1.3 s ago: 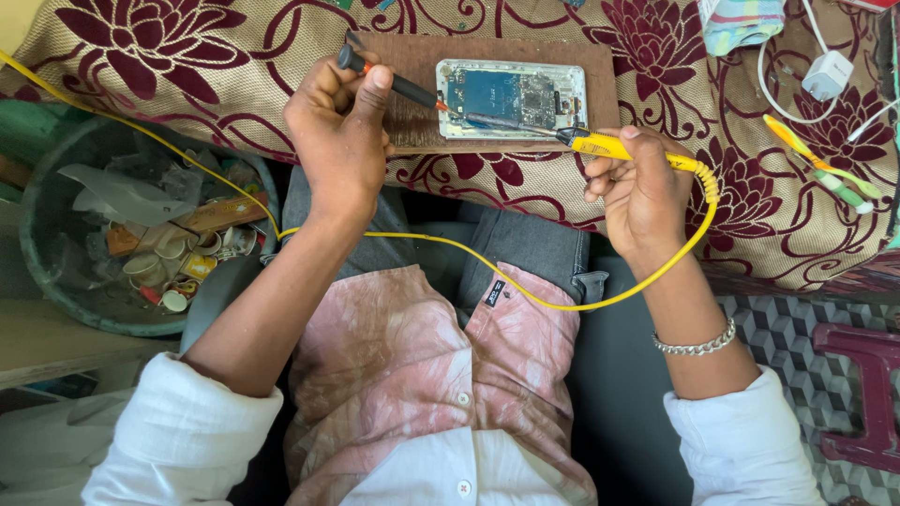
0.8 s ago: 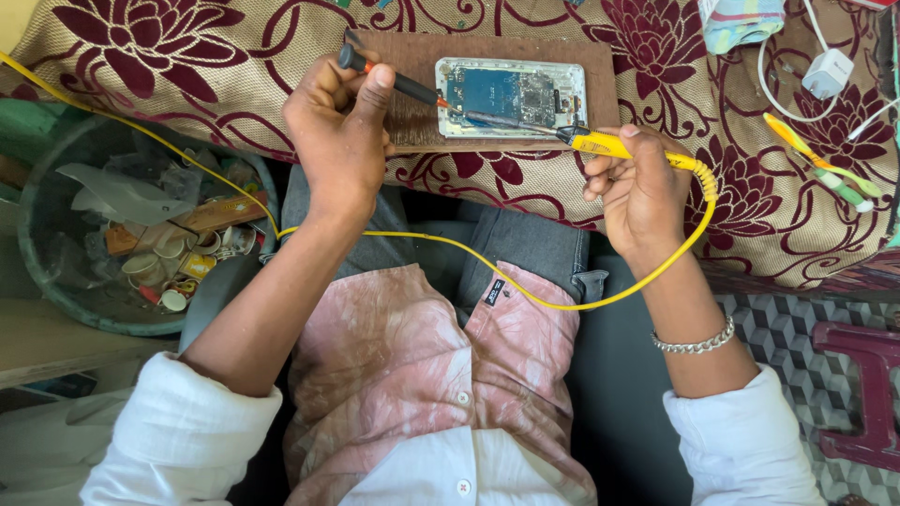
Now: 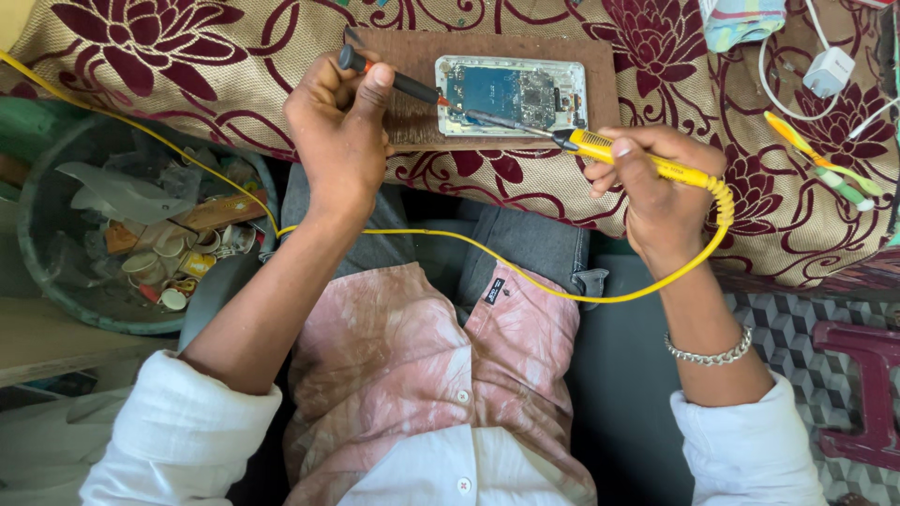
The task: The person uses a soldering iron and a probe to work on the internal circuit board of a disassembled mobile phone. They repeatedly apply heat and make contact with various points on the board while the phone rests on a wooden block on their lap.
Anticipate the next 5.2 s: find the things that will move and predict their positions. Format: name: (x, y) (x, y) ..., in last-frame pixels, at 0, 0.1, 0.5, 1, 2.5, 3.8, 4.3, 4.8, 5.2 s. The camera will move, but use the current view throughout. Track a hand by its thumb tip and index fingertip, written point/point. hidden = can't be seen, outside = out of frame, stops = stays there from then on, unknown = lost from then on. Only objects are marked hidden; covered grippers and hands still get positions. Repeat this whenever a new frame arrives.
yellow soldering iron: (598, 148) (595, 148) (564, 171) (557, 172) (603, 144) (598, 132) (597, 131) (596, 132) (574, 134)
black and orange screwdriver probe: (402, 83) (402, 82) (400, 82) (398, 85) (402, 69) (394, 65) stops
left hand: (389, 65)/(378, 72) (387, 64)/(377, 70) (381, 69)/(376, 71) (381, 61)/(372, 73) (388, 62)/(373, 51) stops
right hand: (620, 140)/(606, 135) (614, 146)/(604, 138) (575, 180)/(581, 160) (565, 184)/(570, 160) (630, 136)/(599, 132) (628, 129)/(599, 122) (625, 130)/(602, 122) (613, 141)/(604, 121) (587, 146)/(585, 121)

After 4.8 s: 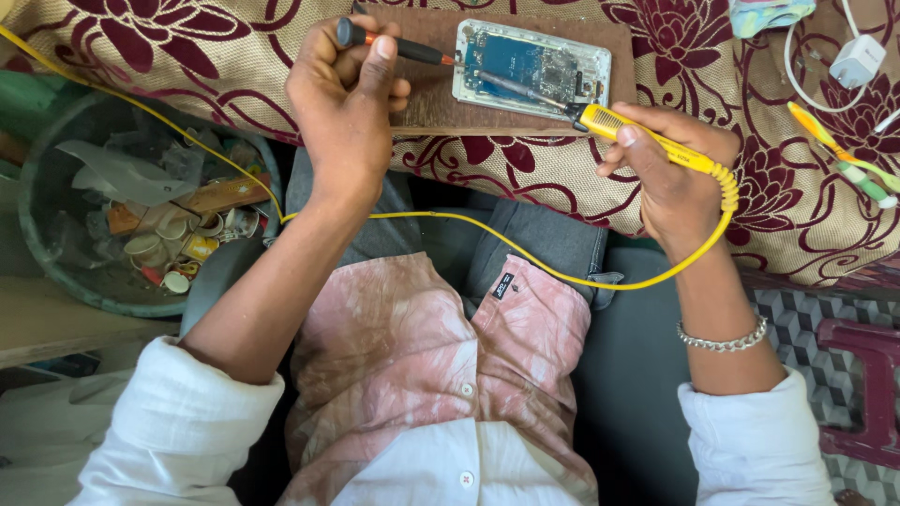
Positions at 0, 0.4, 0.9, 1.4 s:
yellow soldering iron: (607, 124) (586, 124) (566, 112) (612, 92)
right hand: (625, 133)/(616, 112) (599, 137)/(598, 111) (580, 126)/(577, 98) (644, 81)/(625, 76)

